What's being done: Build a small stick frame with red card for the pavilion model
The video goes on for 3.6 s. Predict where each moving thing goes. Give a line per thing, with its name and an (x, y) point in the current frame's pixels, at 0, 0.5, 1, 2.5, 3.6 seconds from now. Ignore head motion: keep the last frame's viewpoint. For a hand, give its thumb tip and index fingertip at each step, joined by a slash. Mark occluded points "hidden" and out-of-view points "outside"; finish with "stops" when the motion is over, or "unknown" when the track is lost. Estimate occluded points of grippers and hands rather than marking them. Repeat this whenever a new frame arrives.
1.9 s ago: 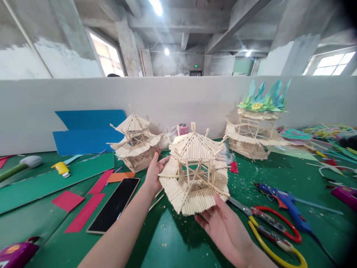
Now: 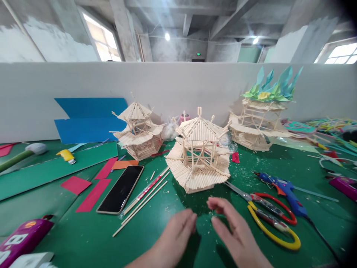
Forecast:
right hand: (216, 215)/(211, 199) (290, 197)/(293, 224) unknown

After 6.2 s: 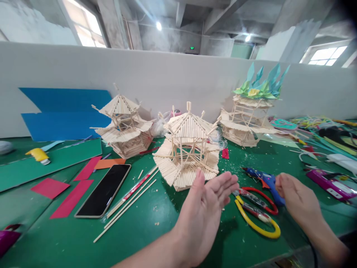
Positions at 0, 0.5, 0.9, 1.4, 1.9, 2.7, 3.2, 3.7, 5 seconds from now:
wooden stick pavilion model: (187, 150) (187, 150) (187, 150) (187, 150) (190, 152) (185, 140) stops
long wooden stick: (126, 210) (126, 210) (126, 210) (126, 210) (126, 210) (126, 210) (126, 210) (128, 188) (128, 170)
left hand: (201, 171)/(237, 175) (189, 213)/(201, 210) (227, 242)/(229, 213) (177, 230)/(181, 232) (173, 192)/(172, 193) (171, 169)/(175, 166) (141, 183)/(138, 189) (141, 189)/(142, 195) (139, 169)/(138, 170)

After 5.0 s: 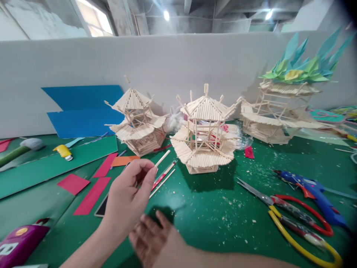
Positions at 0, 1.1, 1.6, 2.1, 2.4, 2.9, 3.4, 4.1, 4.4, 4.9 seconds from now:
wrapped chopsticks and wooden stick bunch: (157, 182) (151, 186) (140, 172) (136, 171) (134, 170) (134, 171) (140, 176) (134, 169) (146, 176) (152, 178)
long wooden stick: (145, 175) (145, 188) (139, 175) (133, 170) (130, 168) (128, 170) (136, 178) (131, 170) (145, 179) (152, 196)
short wooden stick offcut: (155, 174) (155, 174) (155, 174) (164, 170) (244, 200) stops
left hand: (157, 172)/(156, 172) (149, 192)/(146, 195) (140, 184)/(138, 186) unknown
right hand: (134, 266)/(132, 235) (168, 212)/(170, 189) (140, 214)/(141, 191) (146, 211)/(161, 178) outside/(112, 217) (135, 186)/(148, 164) (156, 184)/(176, 164) (136, 193)/(148, 171) (173, 200)/(185, 174) (276, 219)/(268, 198)

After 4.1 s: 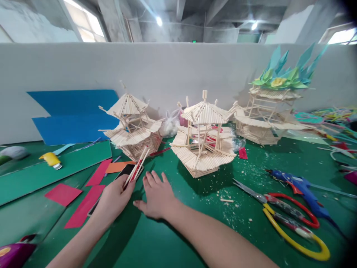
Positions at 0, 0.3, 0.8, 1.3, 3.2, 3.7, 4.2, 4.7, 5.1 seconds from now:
red and yellow handled scissors: (274, 206) (274, 206) (276, 204) (277, 199) (280, 186) (286, 191) (289, 192) stops
blue hot glue gun: (298, 185) (298, 185) (298, 185) (298, 185) (292, 161) stops
wrapped chopsticks and wooden stick bunch: (132, 175) (145, 181) (148, 187) stops
long wooden stick: (131, 176) (144, 184) (146, 201) (185, 201) (183, 201) (185, 200) (187, 202) (194, 188) (185, 183)
left hand: (136, 179)/(134, 186) (144, 186)/(142, 192) (171, 190)/(167, 186) (203, 195)/(205, 197) (201, 198)/(202, 192) (199, 197)/(202, 198) (203, 201)/(202, 209) (206, 184)/(206, 188) (197, 177)/(197, 181)
right hand: (134, 200)/(146, 176) (173, 205)/(183, 178) (270, 215)/(262, 196) (295, 216)/(287, 197) (300, 163)/(303, 160) (298, 201)/(291, 185) (242, 202)/(233, 188) (233, 167)/(230, 161) (220, 169)/(217, 164)

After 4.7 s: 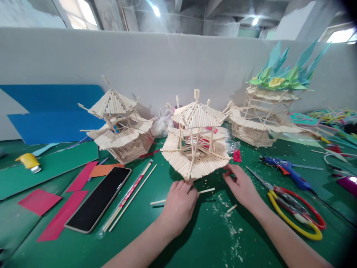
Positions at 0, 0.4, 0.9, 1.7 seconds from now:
long wooden stick: (183, 197) (174, 190) (166, 190) (156, 191)
left hand: (196, 193)/(196, 197) (187, 185)/(187, 188) (181, 186)/(183, 187) (183, 183)/(184, 183)
right hand: (226, 174)/(223, 167) (212, 175)/(209, 170) (212, 177)/(212, 174) (208, 172)/(207, 170)

